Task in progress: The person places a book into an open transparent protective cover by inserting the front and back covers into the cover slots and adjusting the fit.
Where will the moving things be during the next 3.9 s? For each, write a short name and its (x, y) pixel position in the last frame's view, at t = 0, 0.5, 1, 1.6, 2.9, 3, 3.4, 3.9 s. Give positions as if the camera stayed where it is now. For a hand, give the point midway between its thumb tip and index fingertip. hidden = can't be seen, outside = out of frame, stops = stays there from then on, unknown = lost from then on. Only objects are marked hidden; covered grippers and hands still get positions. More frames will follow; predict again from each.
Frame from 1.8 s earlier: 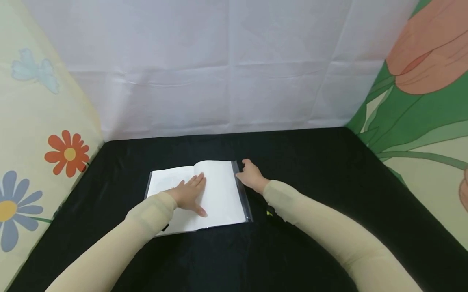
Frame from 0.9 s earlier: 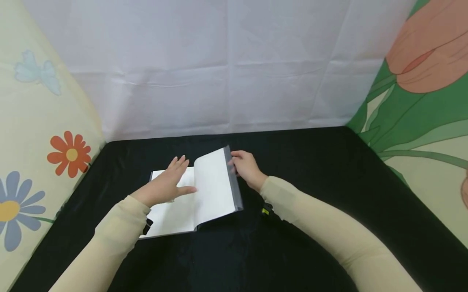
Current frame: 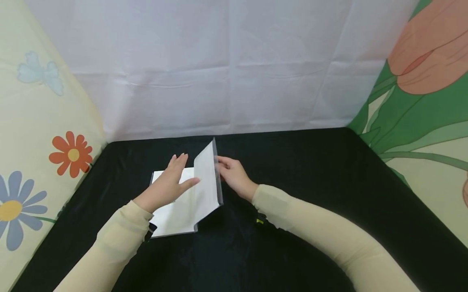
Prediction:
illustrated book in transparent cover: (190, 195) (183, 198) (178, 201) (173, 199) stops
left hand: (201, 168) (199, 163) (210, 168) (192, 170) (181, 197) (183, 198) (201, 204) (208, 200)
right hand: (223, 161) (210, 172) (200, 183) (206, 186) (229, 180) stops

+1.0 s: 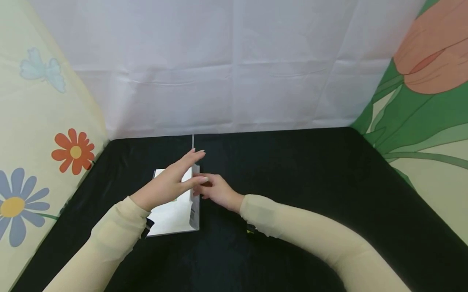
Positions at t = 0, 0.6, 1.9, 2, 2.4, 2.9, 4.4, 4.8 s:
illustrated book in transparent cover: (180, 200) (174, 198) (172, 201) (172, 201) (172, 200) (173, 199) (194, 171) (195, 172)
left hand: (213, 168) (194, 169) (183, 196) (185, 196) (203, 203) (210, 199) (203, 167) (202, 160)
right hand: (202, 182) (208, 185) (231, 179) stops

